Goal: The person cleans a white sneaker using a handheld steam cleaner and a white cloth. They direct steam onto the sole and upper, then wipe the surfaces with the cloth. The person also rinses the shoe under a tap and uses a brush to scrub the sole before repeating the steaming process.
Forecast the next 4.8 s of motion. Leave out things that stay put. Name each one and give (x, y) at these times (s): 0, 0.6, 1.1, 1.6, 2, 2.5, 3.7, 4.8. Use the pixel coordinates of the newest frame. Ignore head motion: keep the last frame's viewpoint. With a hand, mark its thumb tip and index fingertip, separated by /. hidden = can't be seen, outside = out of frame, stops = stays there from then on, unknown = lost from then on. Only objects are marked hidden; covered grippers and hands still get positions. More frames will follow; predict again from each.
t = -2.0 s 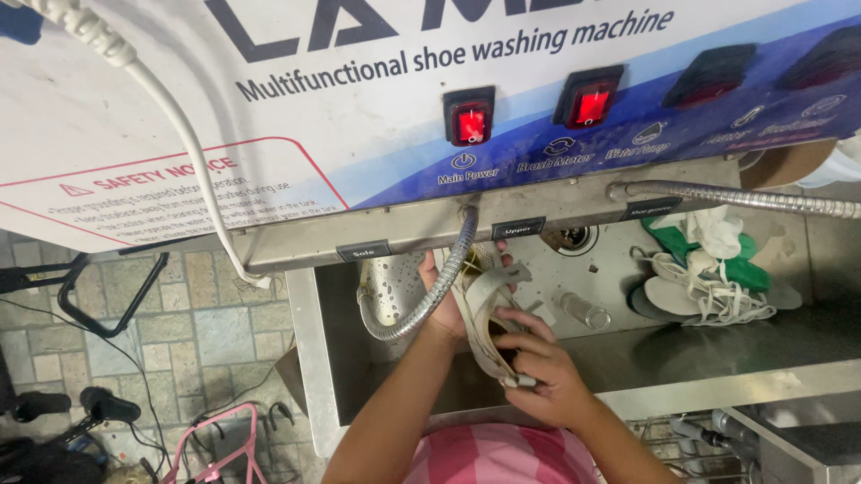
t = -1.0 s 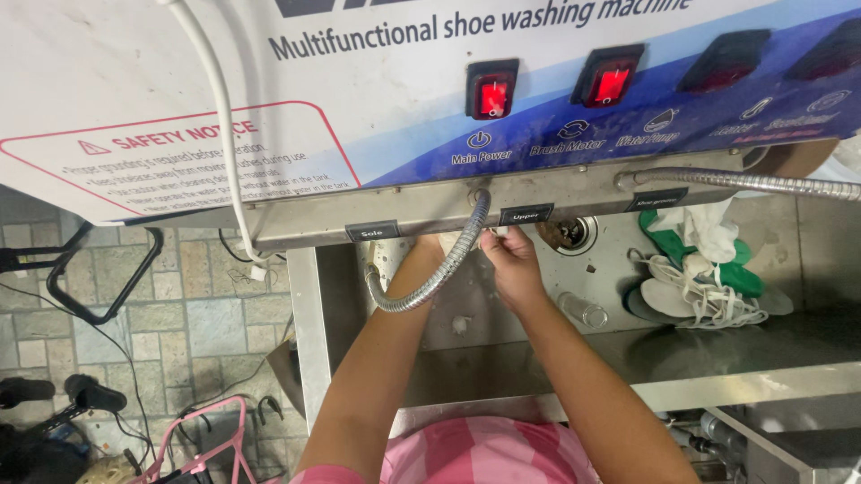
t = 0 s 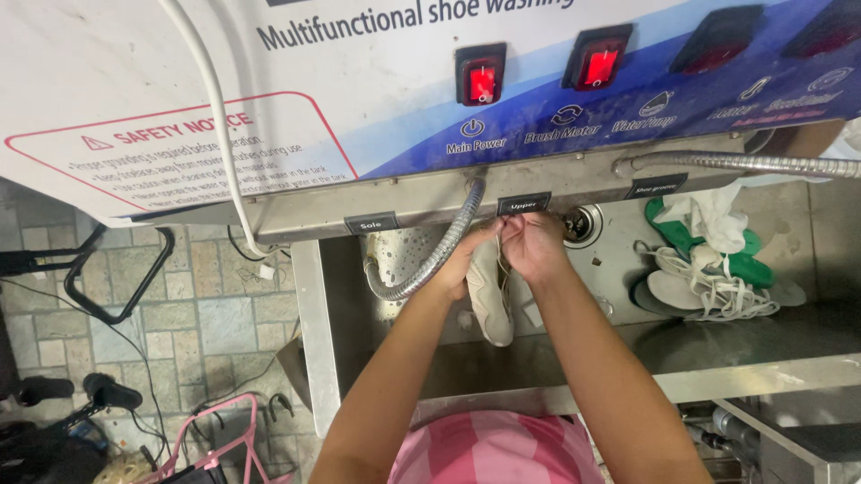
white strapped sneaker: (488, 286) (483, 274) (483, 227) (484, 301) (502, 330) (545, 358) outside outside
white strapped sneaker: hidden hidden hidden hidden hidden outside outside (643, 313)
left hand: (496, 223)/(512, 224) (494, 274)/(494, 250) (494, 249)/(488, 226) (444, 275)/(472, 263) (477, 331)/(482, 301) (566, 411)/(505, 311) (744, 329)/(742, 301) (582, 272)/(615, 291)
right hand: (520, 199)/(521, 201) (515, 231)/(515, 213) (494, 236)/(504, 227) (515, 353)/(525, 347) (564, 431)/(559, 358) (630, 422)/(568, 387) outside (829, 374)/outside

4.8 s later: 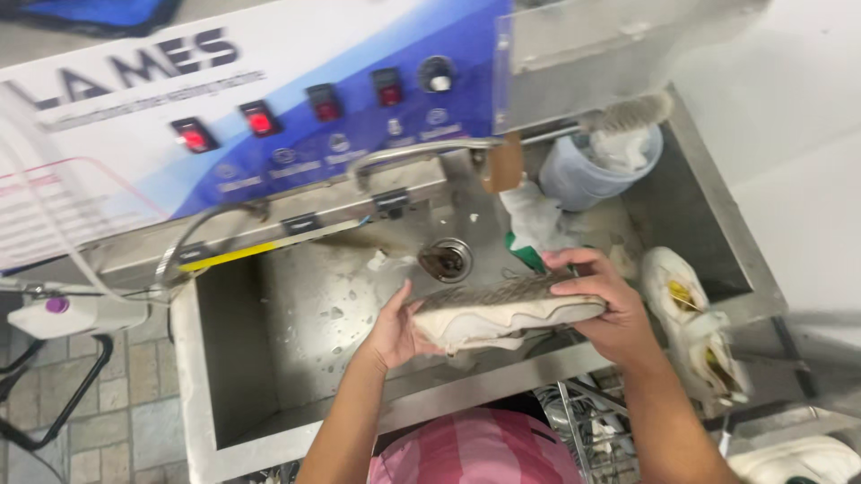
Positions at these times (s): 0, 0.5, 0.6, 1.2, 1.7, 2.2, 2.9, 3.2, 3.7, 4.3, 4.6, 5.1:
white strapped sneaker: (509, 313) (432, 295) (423, 299) (330, 319) (368, 348) (364, 343) (355, 341) (362, 338) (368, 335) (359, 326) stops
small clear bottle: (445, 316) (445, 316) (445, 316) (445, 316) (445, 316) (432, 310) (410, 316) (326, 328) (320, 330) (400, 327) (472, 309) (458, 315)
left hand: (409, 284)/(450, 295) (382, 332)/(383, 297) (372, 336)/(372, 303) (264, 248)/(287, 233) (279, 284)/(311, 273) (287, 305)/(314, 294) (281, 298)/(308, 293) (285, 296)/(311, 290) (290, 294)/(314, 287) (269, 281)/(297, 272) (269, 281)/(296, 272) (266, 277)/(290, 269)
right hand: (554, 313)/(557, 286) (424, 308)/(436, 275) (390, 317)/(407, 287) (267, 303)/(262, 288) (326, 372)/(328, 314) (436, 331)/(436, 285) (419, 338)/(413, 304) (333, 348)/(339, 316) (334, 348)/(335, 316) (411, 343)/(403, 313) (485, 324)/(481, 296) (439, 321)/(444, 289)

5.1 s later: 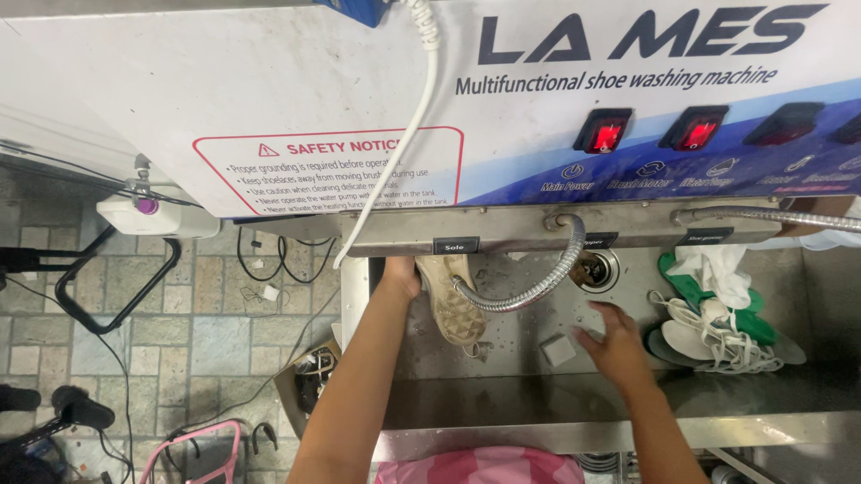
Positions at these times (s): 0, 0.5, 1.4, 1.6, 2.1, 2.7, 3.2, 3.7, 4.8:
white strapped sneaker: (452, 298) (455, 291) (458, 308) (456, 302) (466, 327) (448, 280) (450, 284) hidden (491, 342)
left hand: (405, 227)/(423, 225) (399, 215)/(416, 208) (408, 219)/(436, 212) (404, 196)/(434, 189) (414, 240)/(448, 237) (390, 183)/(425, 173) (390, 201)/(424, 195) (389, 203)/(423, 197) (397, 296)/(424, 281)
right hand: (575, 334)/(589, 303) (460, 290)/(452, 276) (463, 328)/(461, 298) (458, 303)/(472, 270) (474, 363)/(485, 305) (449, 276)/(448, 264) (445, 259)/(447, 250) (446, 261)/(446, 255) (548, 405)/(551, 344)

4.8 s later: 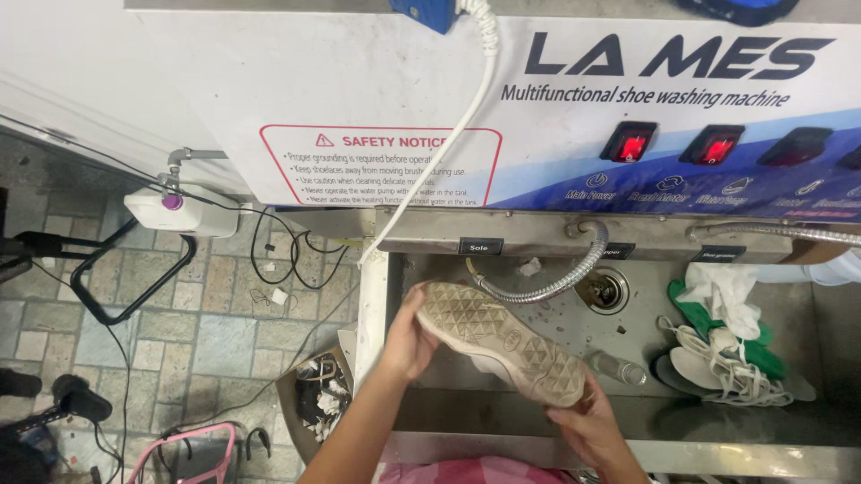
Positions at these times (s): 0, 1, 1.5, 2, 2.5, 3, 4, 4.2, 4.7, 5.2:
white strapped sneaker: (500, 344) (449, 312) (457, 312) (445, 297) (451, 291) (443, 310) (476, 327) (460, 337) (490, 370) (400, 401)
left hand: (414, 292)/(439, 281) (458, 345)/(424, 299) (462, 353)/(451, 325) (458, 332)/(431, 297) (471, 311)/(440, 290) (434, 321)/(443, 279) (438, 383)/(419, 308) (432, 384)/(411, 325) (451, 406)/(443, 382) (391, 440)/(379, 420)
right hand: (553, 411)/(558, 353) (485, 237)/(461, 241) (494, 252)/(477, 256) (472, 286)/(473, 265) (446, 277)/(452, 263) (447, 284)/(446, 269) (563, 301)/(526, 286) (544, 314)/(525, 296) (548, 330)/(530, 297) (626, 201)/(637, 190)

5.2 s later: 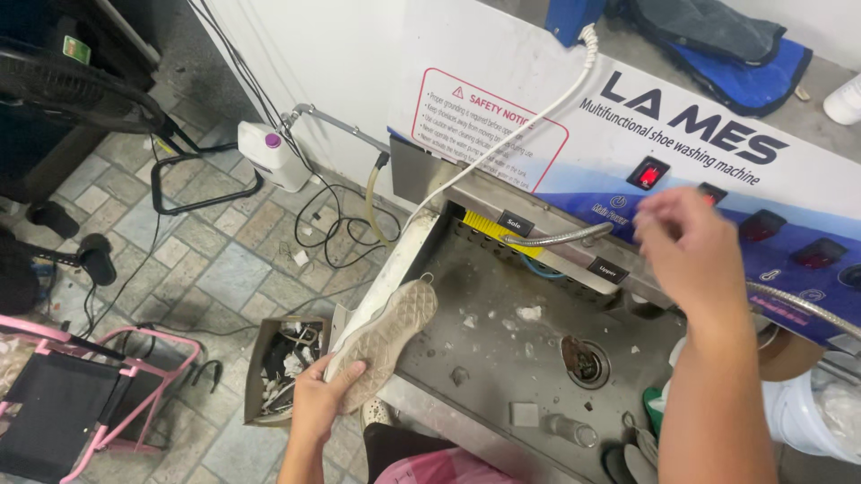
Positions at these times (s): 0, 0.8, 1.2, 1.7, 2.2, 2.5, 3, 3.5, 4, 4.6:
white strapped sneaker: (382, 344) (299, 335) (233, 360) (267, 341) (360, 329) (359, 322) (365, 321) stops
blue spray gun with white tank: (573, 17) outside (429, 22) (415, 377) (518, 402) (506, 400) (503, 398) (505, 396) (502, 393) (499, 392)
left hand: (362, 367)/(357, 353) (261, 371)/(268, 348) (197, 398)/(201, 376) (233, 382)/(232, 360) (333, 356)/(326, 335) (328, 349)/(321, 319) (346, 347)/(329, 321) stops
right hand: (627, 225)/(638, 222) outside (416, 41)/(428, 18) (409, 426)/(405, 395) (518, 450)/(522, 433) (506, 448)/(510, 434) (505, 444)/(509, 429) (507, 440)/(513, 438) (503, 435)/(508, 430) (500, 431)/(503, 428)

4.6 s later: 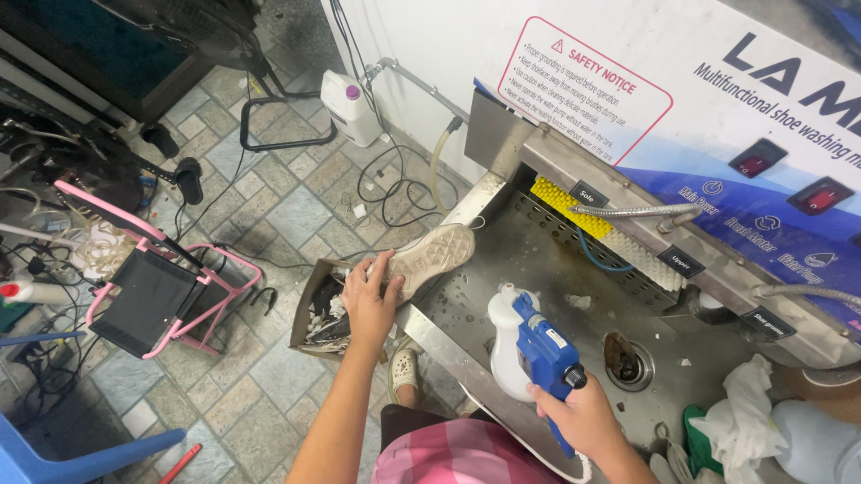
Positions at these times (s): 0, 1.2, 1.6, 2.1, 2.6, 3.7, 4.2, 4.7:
blue spray gun with white tank: (538, 354) (527, 341) (522, 340) (526, 345) (521, 349) (523, 357) (511, 361) (512, 354)
right hand: (533, 388)/(536, 388) (520, 379)/(524, 379) (516, 377)/(520, 378) (521, 381)/(525, 382) (517, 385)/(522, 380) (515, 394)/(520, 397) (507, 397)/(513, 396) (505, 392)/(511, 394)

